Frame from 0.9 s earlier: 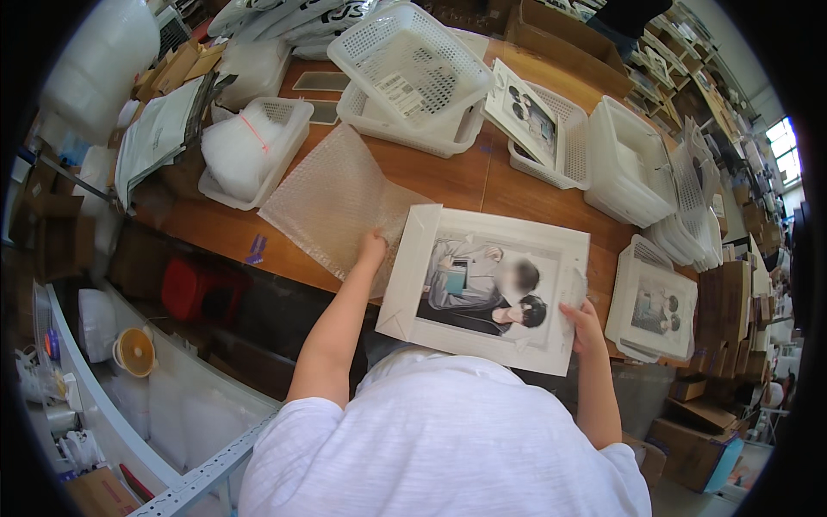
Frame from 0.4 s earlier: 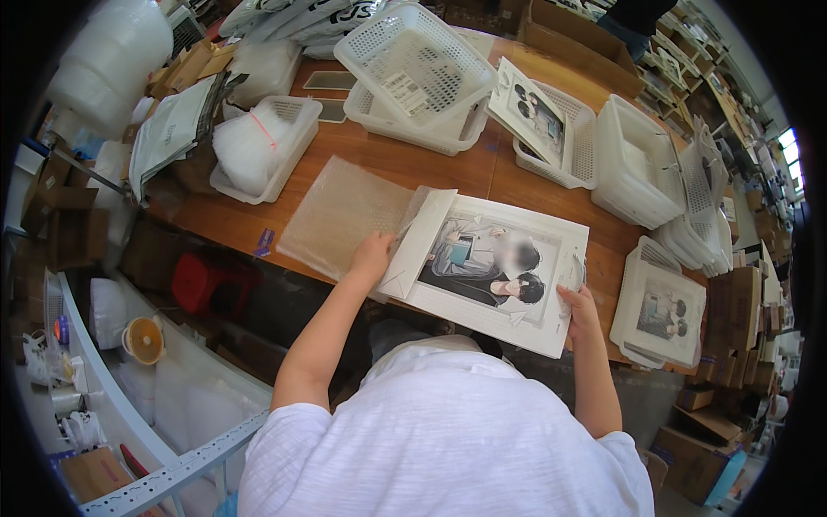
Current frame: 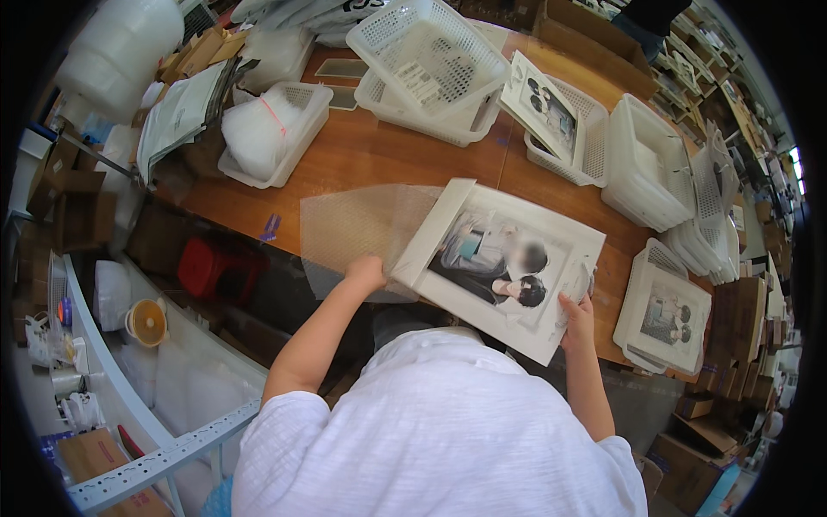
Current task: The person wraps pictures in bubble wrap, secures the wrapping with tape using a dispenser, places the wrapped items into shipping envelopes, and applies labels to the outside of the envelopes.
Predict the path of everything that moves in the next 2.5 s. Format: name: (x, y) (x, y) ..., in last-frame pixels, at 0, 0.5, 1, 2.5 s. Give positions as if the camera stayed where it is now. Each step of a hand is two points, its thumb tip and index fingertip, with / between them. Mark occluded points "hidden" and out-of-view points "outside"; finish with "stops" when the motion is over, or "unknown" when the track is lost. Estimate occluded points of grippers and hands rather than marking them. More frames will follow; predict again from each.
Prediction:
white picture bag with anime print: (496, 265) (504, 268) (495, 237) (485, 256)
left hand: (380, 278)/(378, 273) (391, 259)/(385, 261) (406, 283)/(401, 280) (408, 246)/(400, 250)
right hand: (562, 293)/(567, 278) (585, 279)/(583, 259) (559, 224)/(554, 208) (544, 273)/(545, 245)

